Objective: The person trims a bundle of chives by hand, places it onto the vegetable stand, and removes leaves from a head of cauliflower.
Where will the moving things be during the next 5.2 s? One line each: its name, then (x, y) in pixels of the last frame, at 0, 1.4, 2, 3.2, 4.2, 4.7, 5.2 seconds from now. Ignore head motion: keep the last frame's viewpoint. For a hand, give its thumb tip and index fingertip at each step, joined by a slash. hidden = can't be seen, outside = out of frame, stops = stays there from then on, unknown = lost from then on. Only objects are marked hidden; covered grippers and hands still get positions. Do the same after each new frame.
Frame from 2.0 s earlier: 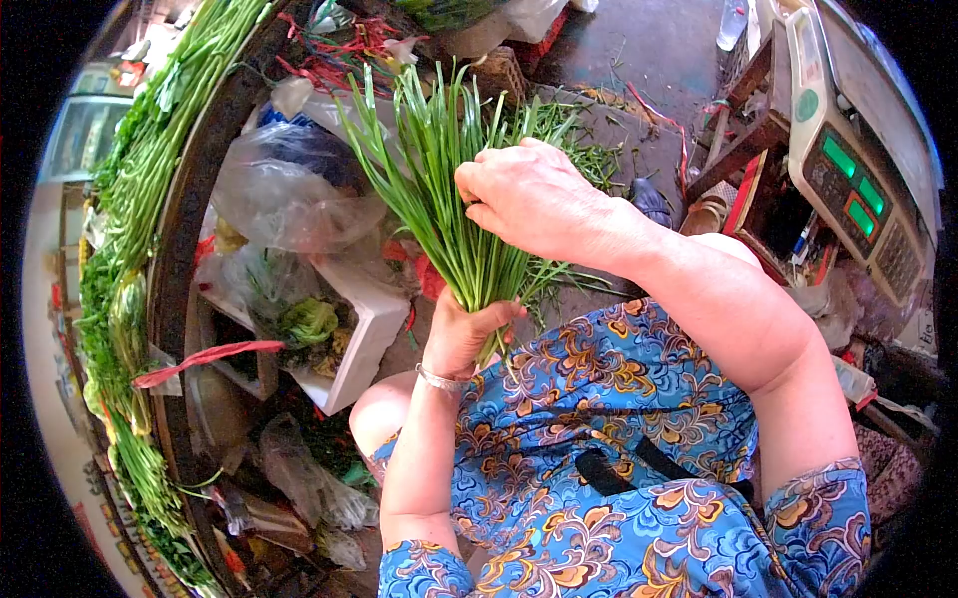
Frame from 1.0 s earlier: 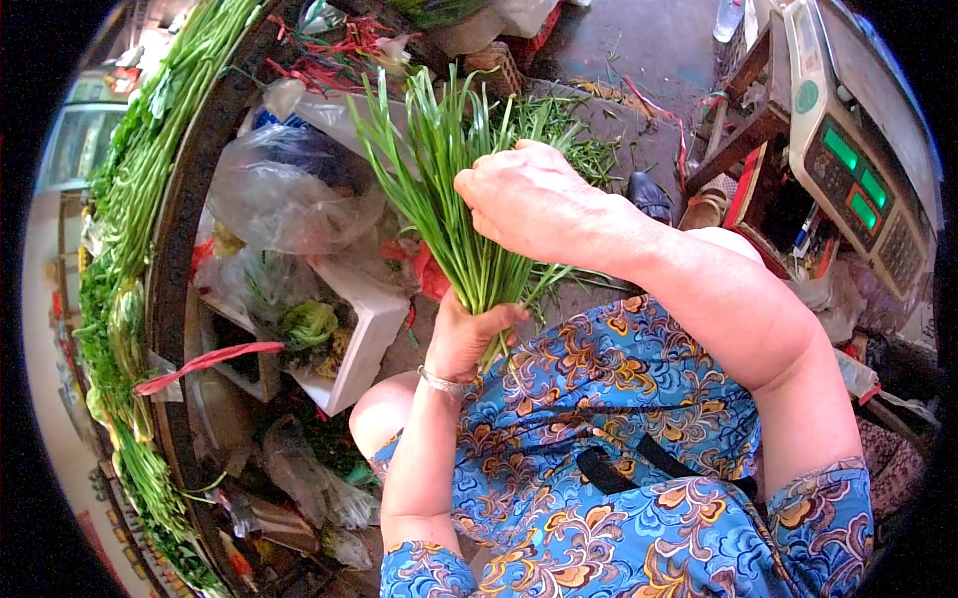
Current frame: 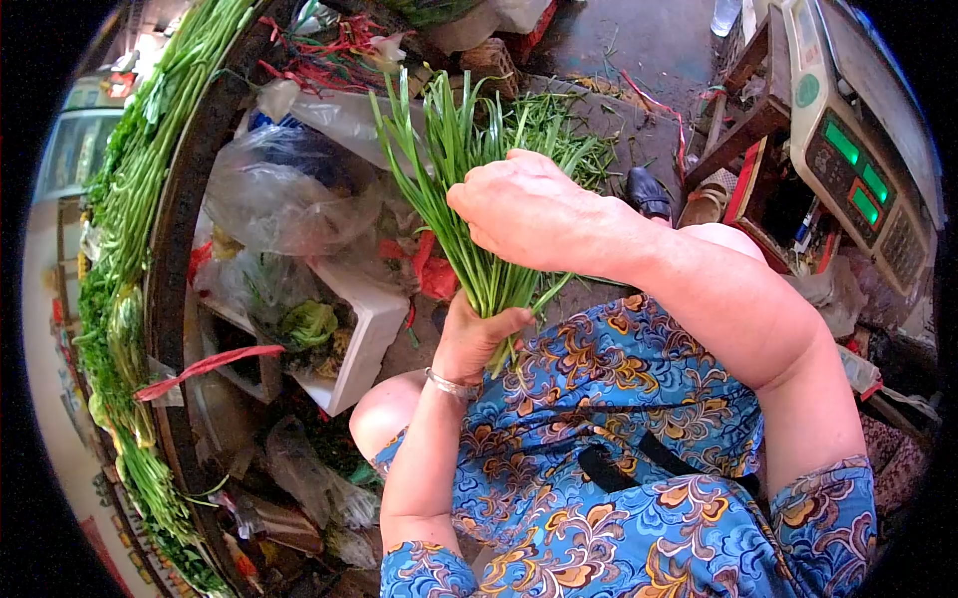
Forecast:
bunch of green chives: (467, 217) (481, 206) (489, 206) (513, 189) (535, 195) stops
left hand: (528, 313)/(515, 279) (538, 317)/(526, 286) (537, 319)/(530, 285) (549, 324)/(545, 291) (551, 331)/(546, 304) (555, 334)/(552, 306) (555, 334)/(552, 309)

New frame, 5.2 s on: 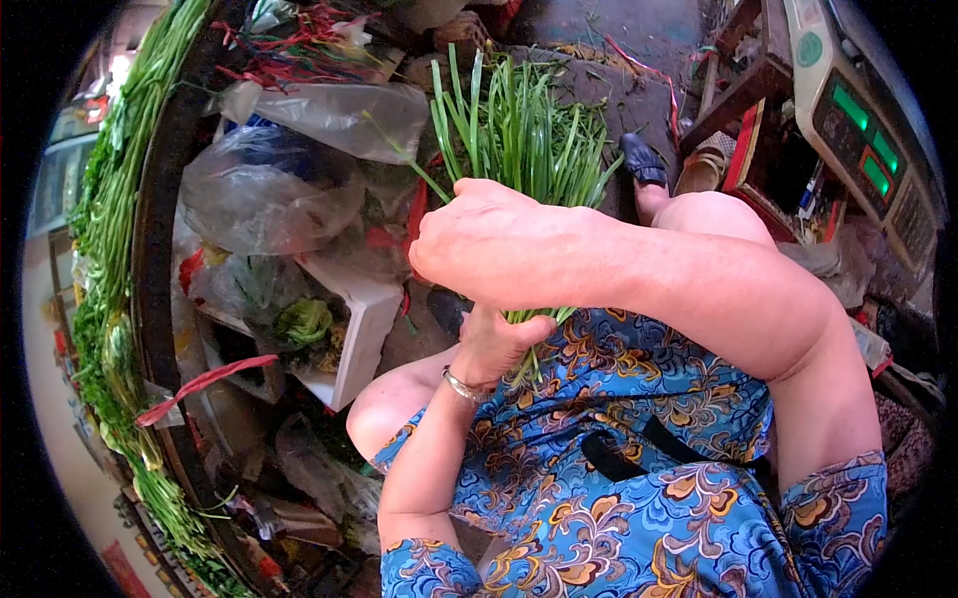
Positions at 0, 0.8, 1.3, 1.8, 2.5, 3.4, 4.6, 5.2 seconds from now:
bunch of green chives: (521, 176) (537, 195) (547, 203) (549, 208) (551, 207) hidden (557, 215) (558, 218)
left hand: (547, 321)/(544, 294) (557, 327)/(553, 287) (569, 330)/(562, 289) (563, 327)/(563, 290) (570, 334)/(566, 290) unknown
right hand: (477, 285)/(474, 271) (494, 305)/(488, 294) (493, 312)/(489, 302) (488, 319)/(485, 308) (494, 322)/(492, 306) (489, 320)/(486, 308) (500, 329)/(492, 316) (498, 339)/(490, 316)

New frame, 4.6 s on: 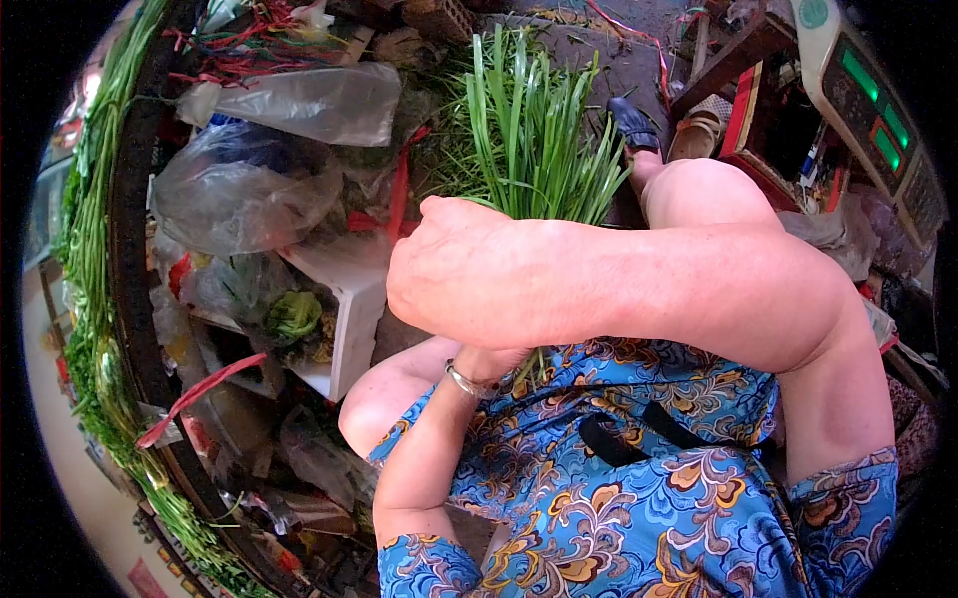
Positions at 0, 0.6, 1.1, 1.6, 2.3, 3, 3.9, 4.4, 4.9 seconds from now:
bunch of green chives: (540, 187) (541, 191) (542, 192) (547, 194) (550, 197) (552, 204) stops
left hand: (555, 325)/(550, 277) (551, 324)/(549, 277) (550, 326)/(543, 276) (548, 329)/(540, 281) (551, 332)/(545, 285) (548, 336)/(542, 292) (547, 343)/(541, 302) stops
right hand: (480, 322)/(470, 308) (479, 333)/(468, 308) (475, 335)/(465, 310) (470, 337)/(461, 310) (476, 342)/(471, 320) (471, 356)/(468, 334) (495, 197)/(475, 227) (465, 359)/(463, 341) (455, 361)/(447, 339)

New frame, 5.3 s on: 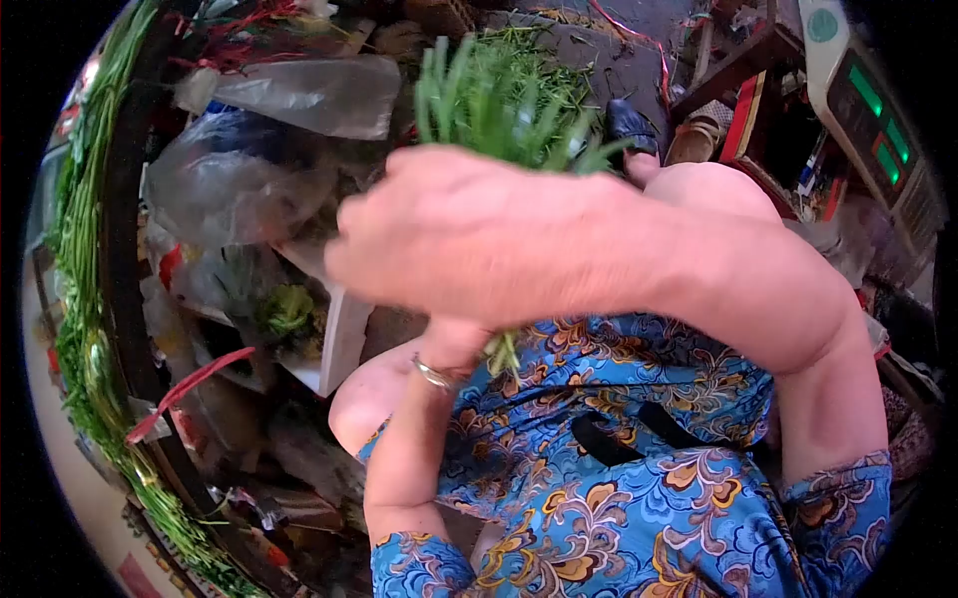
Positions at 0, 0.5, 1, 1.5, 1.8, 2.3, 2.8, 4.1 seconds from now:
bunch of green chives: (506, 138) (334, 215) (302, 186) (321, 169) (343, 146) (353, 162) stops
left hand: (516, 301)/(508, 269) (384, 263)/(389, 244) (396, 287)/(397, 235) (428, 286)/(421, 235) (456, 269)/(443, 232) (463, 272)/(450, 238) (462, 277)/(445, 238) (457, 266)/(443, 236)
right hand: (405, 306)/(394, 274) (415, 141)/(410, 131) (400, 126)/(394, 110) (360, 86)/(350, 69) (354, 94)/(311, 55) (389, 103)/(378, 85) (385, 115)/(370, 66) (406, 119)/(404, 101)

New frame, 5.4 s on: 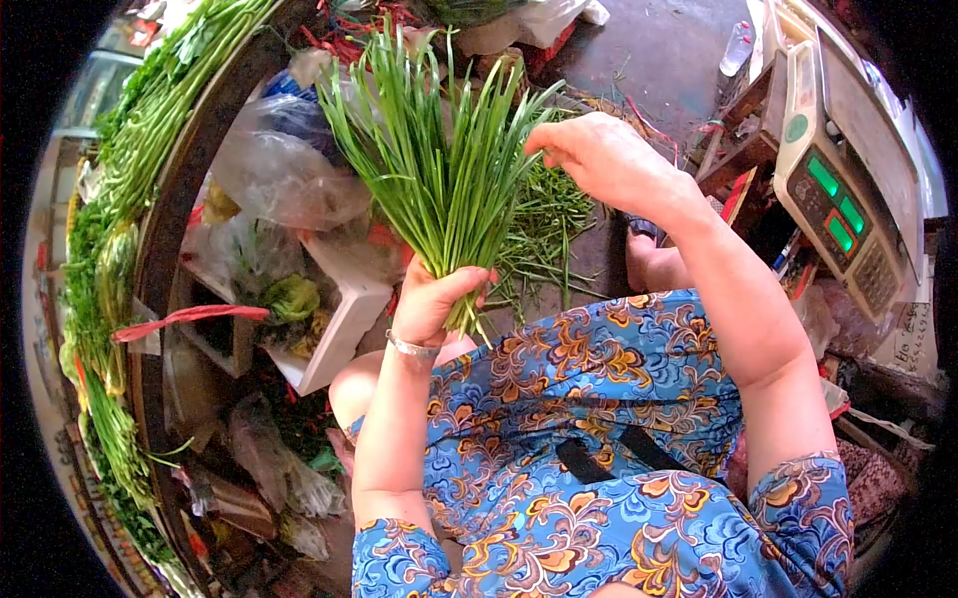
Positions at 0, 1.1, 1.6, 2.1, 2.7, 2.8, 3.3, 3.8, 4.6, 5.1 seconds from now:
bunch of green chives: (437, 179) (463, 170) (455, 180) (442, 186) (420, 174) (425, 173) (460, 163) (466, 163) (433, 163) (431, 165)
left hand: (484, 272)/(479, 243) (503, 272)/(492, 239) (503, 271)/(489, 245) (488, 270)/(476, 248) (467, 260)/(452, 243) (471, 261)/(456, 243) (486, 273)/(474, 243) (491, 267)/(479, 241) (468, 261)/(452, 237) (473, 266)/(458, 244)
right hand: (563, 161)/(539, 146) (479, 190)/(484, 172) (484, 172)/(494, 161) (512, 134)/(514, 125) (551, 172)/(562, 156) (532, 172)/(546, 154) (505, 127)/(504, 117) (500, 130)/(504, 132) (526, 159)/(536, 148) (526, 169)/(542, 150)

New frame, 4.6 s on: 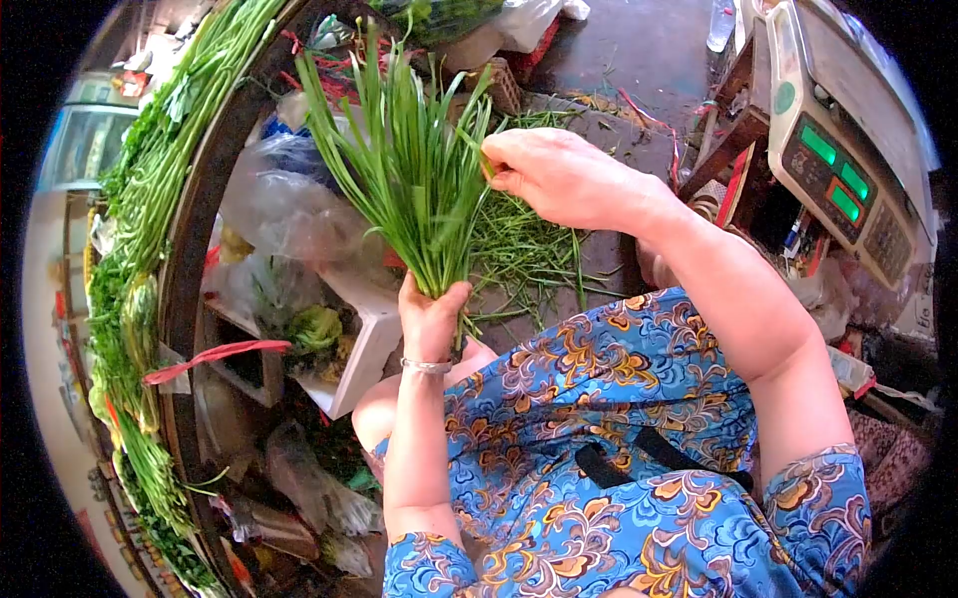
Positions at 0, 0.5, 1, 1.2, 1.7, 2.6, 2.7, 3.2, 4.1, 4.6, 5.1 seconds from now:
bunch of green chives: (419, 191) (418, 193) (443, 195) (444, 196) (443, 200) (441, 196) (441, 197) (439, 198) (427, 194) (405, 201) (441, 196)
left hand: (464, 281)/(447, 260) (470, 286)/(454, 265) (488, 289)/(475, 270) (490, 291)/(476, 270) (490, 294)/(476, 271) (488, 291)/(475, 261) (489, 291)/(475, 261) (490, 291)/(475, 266) (480, 286)/(463, 263) (460, 290)/(441, 269) (487, 293)/(473, 269)
right hand: (498, 180)/(507, 167) (500, 189)/(514, 167) (469, 155)/(470, 142) (466, 153)/(472, 149) (461, 155)/(473, 159) (457, 172)/(457, 174) (456, 178)/(456, 179) (454, 204)/(459, 198) (473, 205)/(485, 197) (527, 212)/(522, 191) (472, 151)/(459, 133)

